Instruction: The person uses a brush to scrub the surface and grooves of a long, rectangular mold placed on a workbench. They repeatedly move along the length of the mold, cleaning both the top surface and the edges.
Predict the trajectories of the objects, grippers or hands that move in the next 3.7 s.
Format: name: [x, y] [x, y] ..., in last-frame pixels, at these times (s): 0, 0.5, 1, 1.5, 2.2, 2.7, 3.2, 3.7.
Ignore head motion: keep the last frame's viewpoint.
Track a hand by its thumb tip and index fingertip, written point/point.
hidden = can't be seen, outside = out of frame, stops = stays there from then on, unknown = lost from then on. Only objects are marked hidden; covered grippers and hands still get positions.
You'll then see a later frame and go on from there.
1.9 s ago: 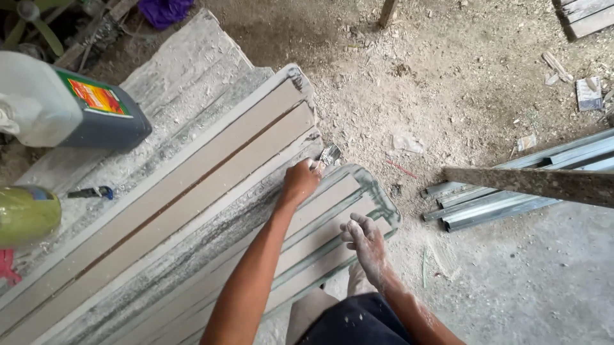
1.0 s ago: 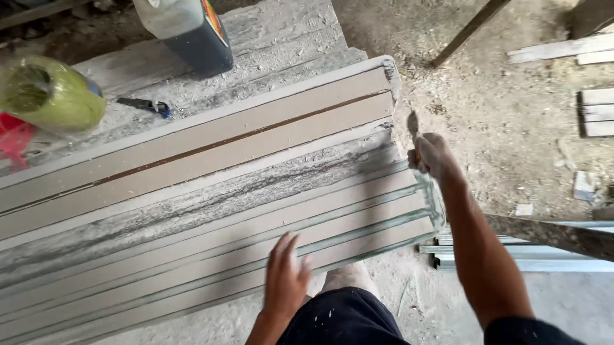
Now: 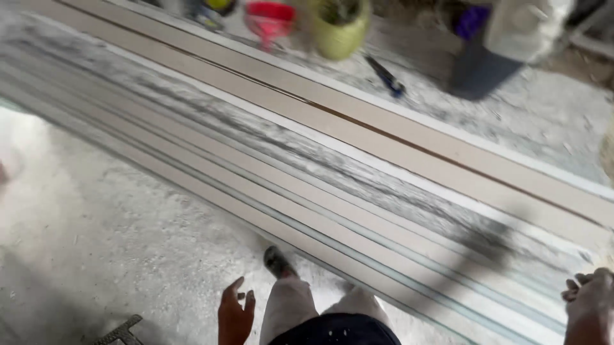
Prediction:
metal putty knife with orange handle: [489, 242] [319, 157] [232, 122] [279, 118] [303, 75] [266, 144] [231, 224] [242, 208]
long white mold with two plaster strips: [307, 102] [307, 102] [307, 102] [307, 102] [270, 68] [279, 74] [268, 59] [270, 59]
long green grooved mold with plaster strips: [259, 196] [259, 196] [259, 196] [259, 196] [259, 196] [259, 196] [275, 195] [277, 187]
left hand: [251, 292]/[240, 278] [136, 234]/[133, 227] [81, 164]/[84, 163] [157, 73]/[163, 76] [145, 24]/[145, 42] [154, 36]/[159, 30] [152, 22]/[152, 11] [146, 25]/[155, 27]
right hand: [598, 271]/[588, 275] [305, 156]/[303, 162] [235, 129]/[239, 122] [263, 119]/[259, 128] [288, 65]/[282, 72] [249, 129]/[254, 129] [228, 214]/[220, 214] [239, 196]/[232, 198]

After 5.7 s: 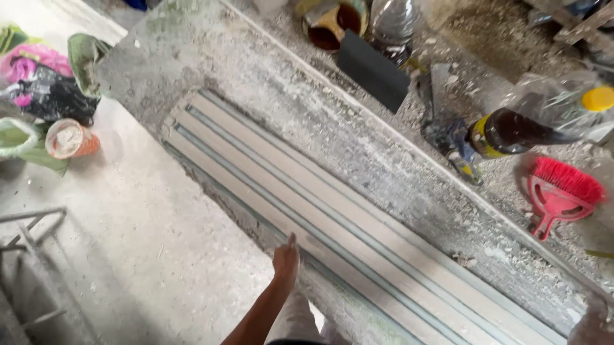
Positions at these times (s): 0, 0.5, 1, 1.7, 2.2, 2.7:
long white mold with two plaster strips: hidden hidden hidden [551, 240] [541, 236] [529, 238]
long green grooved mold with plaster strips: [408, 283] [434, 247] [462, 236] [438, 248] [438, 248] [471, 270]
left hand: [294, 234]/[297, 259] [318, 202]/[319, 214] [332, 178]/[332, 196] [478, 205]/[480, 162] [451, 163]/[442, 142] [425, 157]/[422, 137]

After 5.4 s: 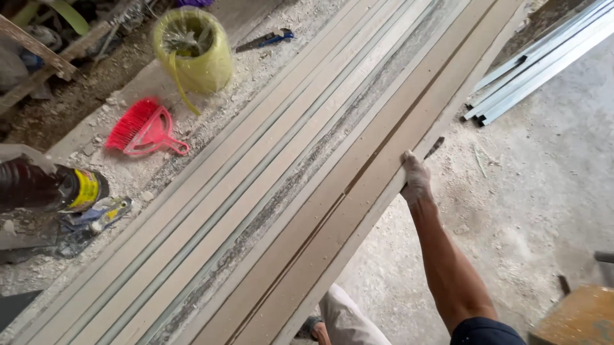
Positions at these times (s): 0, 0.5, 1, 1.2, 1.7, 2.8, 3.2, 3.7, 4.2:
metal putty knife with orange handle: [430, 151] [415, 133] [407, 135] [401, 130] [418, 121] [387, 186] [330, 256] outside outside
long white mold with two plaster strips: [343, 196] [334, 181] [331, 177] [322, 179] stops
right hand: [405, 150]/[402, 154] [401, 141]/[400, 151] [401, 138]/[400, 153] [396, 134]/[398, 148] [401, 124]/[398, 134] [391, 191]/[395, 199] [338, 270]/[328, 259] outside outside

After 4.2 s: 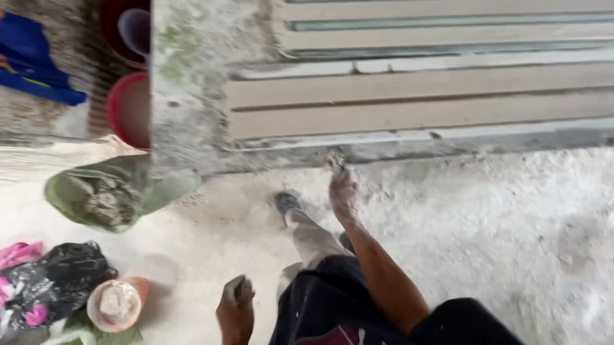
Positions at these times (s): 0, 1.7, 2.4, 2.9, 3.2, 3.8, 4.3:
metal putty knife with orange handle: [337, 165] [156, 167] [225, 135] [187, 168] [202, 144] [187, 174] [167, 109]
left hand: [247, 291]/[243, 288] [66, 299]/[74, 297] outside outside outside outside outside
right hand: [341, 184]/[350, 169] [158, 142]/[145, 141] [223, 136]/[242, 139] [187, 167]/[197, 170] [203, 150]/[211, 148] [205, 189]/[192, 171] [182, 118]/[200, 115]

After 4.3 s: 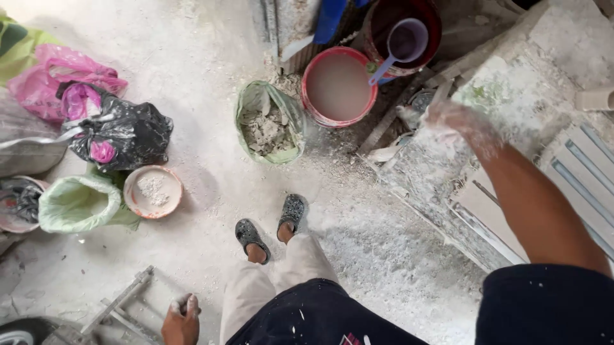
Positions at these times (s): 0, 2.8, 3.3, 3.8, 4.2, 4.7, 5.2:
metal putty knife with orange handle: [414, 116] outside outside outside outside [483, 260] [455, 218]
long white mold with two plaster strips: [494, 216] outside outside outside outside outside [599, 300]
right hand: [422, 135]/[435, 144] outside outside outside outside [489, 261]/[492, 246] [468, 224]/[481, 210]

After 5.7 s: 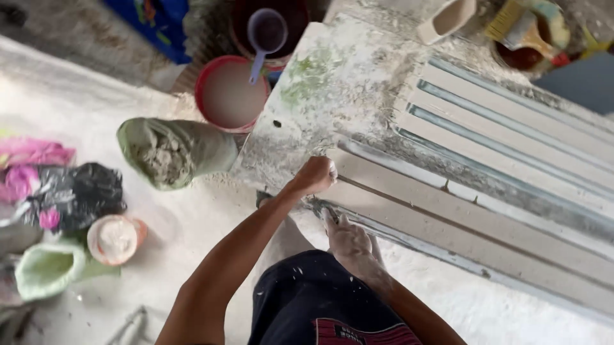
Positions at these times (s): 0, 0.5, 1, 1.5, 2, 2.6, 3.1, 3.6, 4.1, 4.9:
metal putty knife with orange handle: [328, 214] [305, 201] [303, 199] [302, 204] [308, 184] [318, 186] [318, 172] [323, 157] [318, 158] [337, 147]
long white mold with two plaster strips: [494, 244] [475, 233] [477, 236] [481, 234] [479, 233] [470, 229] [467, 225] [461, 223] [457, 219] [467, 212]
left hand: [334, 180]/[333, 176] [353, 197]/[349, 193] [345, 207]/[344, 203] [347, 206]/[342, 200] [335, 192]/[330, 185] [309, 164]/[303, 161] [350, 154]/[341, 155] [351, 157]/[347, 160] [358, 157]/[356, 156] [351, 161]/[346, 155]
right hand: [325, 221]/[325, 205] [300, 218]/[303, 214] [294, 209]/[303, 202] [293, 209]/[303, 202] [293, 202]/[306, 184] [318, 196]/[319, 182] [309, 186]/[315, 182] [312, 173]/[319, 157] [315, 162]/[322, 156] [314, 164]/[324, 157]

